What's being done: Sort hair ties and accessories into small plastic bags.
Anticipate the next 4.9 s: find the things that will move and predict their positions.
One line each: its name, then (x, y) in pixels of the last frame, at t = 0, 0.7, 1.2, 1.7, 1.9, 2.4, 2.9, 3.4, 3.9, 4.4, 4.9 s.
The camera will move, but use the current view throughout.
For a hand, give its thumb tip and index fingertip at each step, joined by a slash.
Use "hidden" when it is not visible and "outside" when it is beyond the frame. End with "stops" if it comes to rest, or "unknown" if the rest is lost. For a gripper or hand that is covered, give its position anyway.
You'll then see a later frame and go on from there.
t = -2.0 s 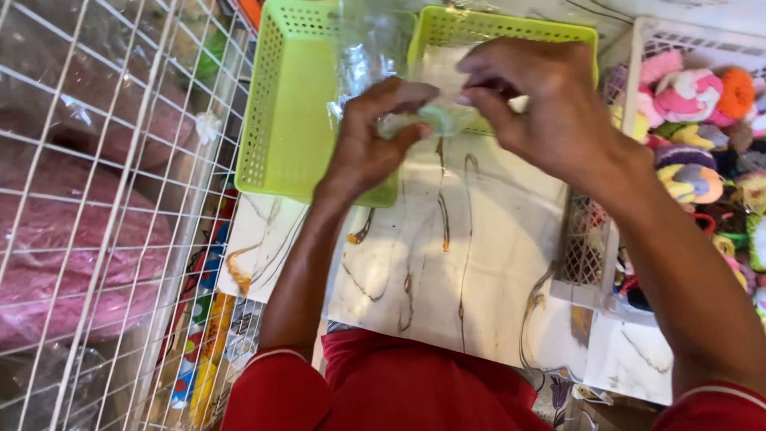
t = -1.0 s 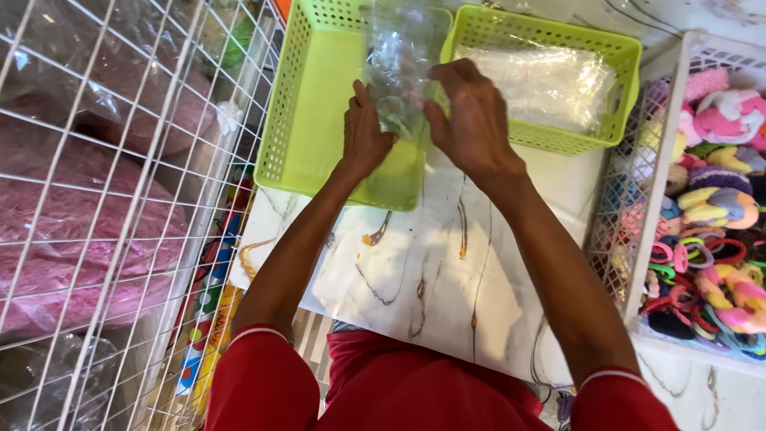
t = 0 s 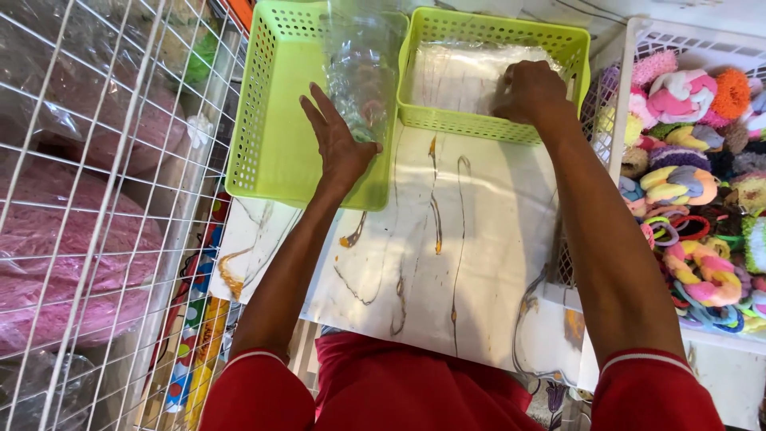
small clear plastic bag: hidden (503, 82) (520, 91) (534, 134) (534, 137) (529, 151) (513, 166) (551, 186) (633, 221) (724, 236) (734, 236)
left hand: (381, 148)/(308, 83) (436, 105)/(376, 51) (526, 92)/(523, 65) (520, 122)/(517, 75) (512, 132)/(513, 111) (509, 155)/(511, 135) (505, 168)/(528, 143) (544, 227)/(568, 173) (622, 257)/(674, 209) (701, 279)/(747, 225) (717, 281)/(760, 232)
right hand: (499, 115)/(506, 91) (515, 82)/(524, 72) (520, 59)/(526, 69) (555, 109)/(565, 89) (563, 115)/(591, 81) (541, 164)/(549, 141) (528, 171)/(525, 160) (570, 202)/(555, 191) outside/(765, 228) (696, 243)/(717, 237) outside

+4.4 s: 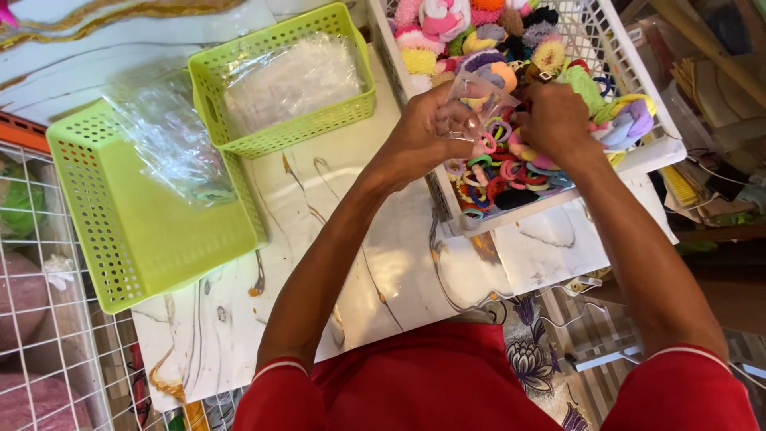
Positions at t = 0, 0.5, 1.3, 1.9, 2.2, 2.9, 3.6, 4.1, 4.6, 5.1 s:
small clear plastic bag: (474, 110) (487, 104) (322, 170) (337, 157) (324, 127) (299, 186) (175, 176) (191, 158) (186, 162) (192, 159)
red hair tie: hidden (589, 41) (321, 174) (332, 168) (317, 141) (295, 193) (198, 209) (212, 188) (209, 195) (217, 193)
left hand: (480, 153)/(485, 92) (497, 145)/(503, 90) (348, 188)/(338, 138) (345, 181)/(336, 137) (333, 170)/(317, 130) (302, 190)/(300, 177) (232, 230)/(157, 214) (232, 190)/(164, 174) (234, 200)/(144, 177) (239, 190)/(148, 164)
right hand: (515, 117)/(527, 103) (621, 41)/(619, 30) (335, 171)/(324, 131) (342, 147)/(341, 139) (350, 168)/(349, 118) (312, 181)/(307, 164) (189, 199)/(178, 194) (211, 179)/(193, 151) (268, 115)/(265, 89) (214, 184)/(196, 170)

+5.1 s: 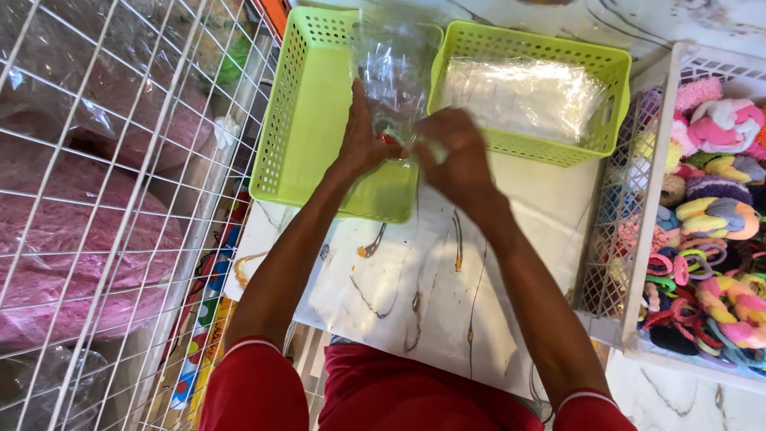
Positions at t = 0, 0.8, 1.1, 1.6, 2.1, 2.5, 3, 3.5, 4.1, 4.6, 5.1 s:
small clear plastic bag: (391, 102) (381, 96) (376, 109) (387, 122) stops
red hair tie: (388, 144) (376, 143) (371, 156) (378, 164) stops
small clear plastic bag: hidden hidden hidden hidden (525, 97) (551, 110) (537, 185) (533, 188) (530, 219) (526, 214) (525, 213)
left hand: (407, 154)/(351, 80) (336, 47)/(341, 46) (343, 75)/(346, 68) (346, 76)/(335, 72) (398, 91)/(360, 51) (518, 116)/(510, 78) (514, 147)/(518, 145) (526, 178)/(521, 159) (525, 228)/(531, 186) (503, 206)/(516, 198) (495, 210)/(508, 201)
right hand: (418, 148)/(419, 128) (388, 153)/(388, 144) (386, 160)/(385, 161) (514, 94)/(537, 77) (536, 84)/(554, 84) (544, 89)/(546, 86) (543, 182)/(576, 157) (581, 212)/(622, 193) (559, 220)/(558, 219) (539, 228)/(546, 212) (532, 228)/(526, 216)

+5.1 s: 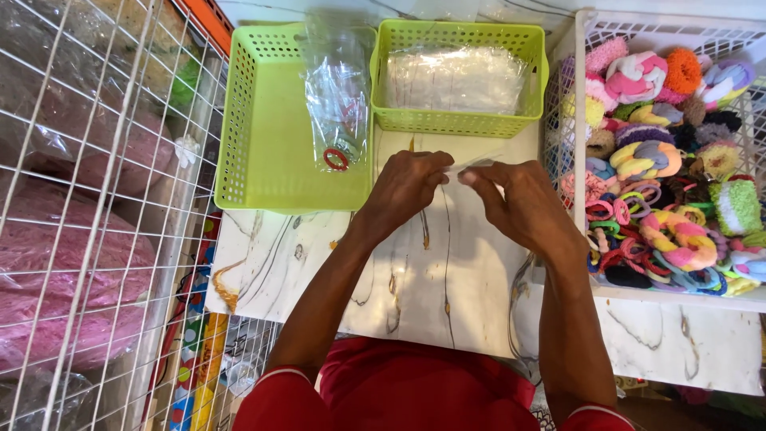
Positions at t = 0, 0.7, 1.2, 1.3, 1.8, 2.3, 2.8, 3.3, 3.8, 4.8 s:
small clear plastic bag: (464, 170) (465, 185) (463, 177) (476, 172) (551, 165) (632, 161) (579, 161) (458, 177) (451, 180) (359, 158)
lavender hair tie: hidden hidden hidden hidden hidden outside (681, 135) (475, 160) (460, 182) (361, 164)
left hand: (441, 175)/(450, 164) (473, 227)/(498, 159) (486, 206)/(496, 165) (500, 201)/(510, 159) (567, 195)/(587, 148) (657, 196)/(678, 150) (605, 199)/(622, 142) (485, 204)/(480, 153) (477, 205)/(476, 159) (365, 170)/(359, 157)
right hand: (469, 179)/(463, 170) (465, 208)/(458, 193) (612, 153)/(601, 131) (681, 148)/(678, 136) (629, 217)/(626, 206) outside (755, 135)/(738, 120) (497, 154)/(480, 147) (466, 196)/(456, 162) (363, 163)/(365, 136)

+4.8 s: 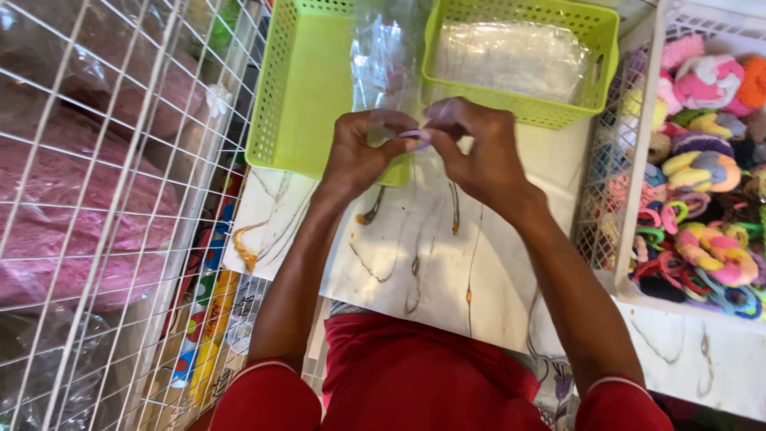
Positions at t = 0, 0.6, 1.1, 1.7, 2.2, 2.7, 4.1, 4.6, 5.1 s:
small clear plastic bag: (413, 129) (374, 83) (385, 80) (393, 81) stops
lavender hair tie: (414, 136) (371, 123) (388, 118) (390, 123) stops
small clear plastic bag: hidden hidden hidden (526, 68) (552, 64) (529, 165) (526, 186) (525, 162) (532, 157)
left hand: (416, 144)/(413, 129) (377, 136)/(350, 95) (392, 132)/(346, 74) (405, 129)/(326, 73) (499, 112)/(446, 38) (514, 166)/(514, 138) (511, 181)/(512, 170) (524, 170)/(536, 154) (536, 194)/(559, 134)
right hand: (421, 136)/(428, 107) (378, 122)/(386, 55) (503, 36)/(510, 8) (536, 57)/(535, 52) (551, 37)/(568, 48) (545, 168)/(556, 144) (530, 205)/(552, 187) (542, 170)/(542, 150) (541, 166)/(537, 171)

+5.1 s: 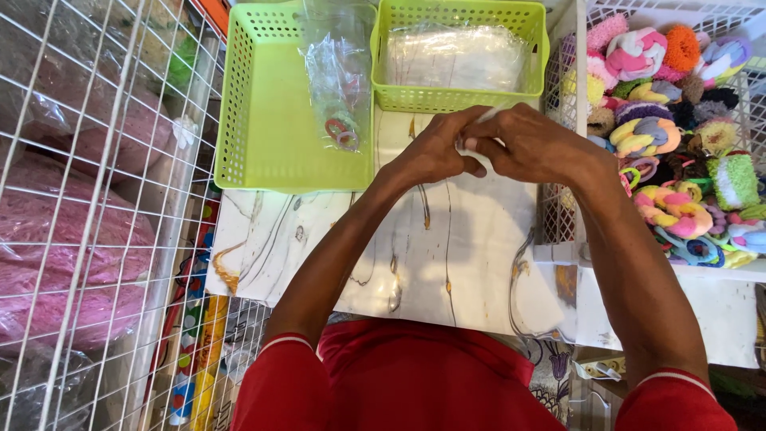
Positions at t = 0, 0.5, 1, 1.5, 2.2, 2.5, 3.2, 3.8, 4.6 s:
small clear plastic bag: (469, 141) (481, 137) (520, 135) (525, 135) (538, 141) (536, 144) (504, 145) (469, 139) (484, 141)
lime green hair tie: hidden hidden hidden hidden hidden (656, 155) (535, 121) (464, 144) (478, 163)
left hand: (482, 176)/(492, 118) (498, 150)/(499, 129) (538, 163)/(549, 130) (547, 167)/(559, 135) (556, 170)/(568, 138) (554, 174)/(566, 142) (521, 171)/(517, 144) (486, 155)/(493, 124) (475, 148)/(482, 134)
right hand: (474, 147)/(474, 153) (494, 144)/(486, 122) (721, 102)/(729, 83) (703, 114)/(696, 112) (628, 195)/(622, 180) (681, 156)/(678, 144) (559, 119)/(549, 108) (485, 134)/(485, 106) (496, 140)/(494, 105)

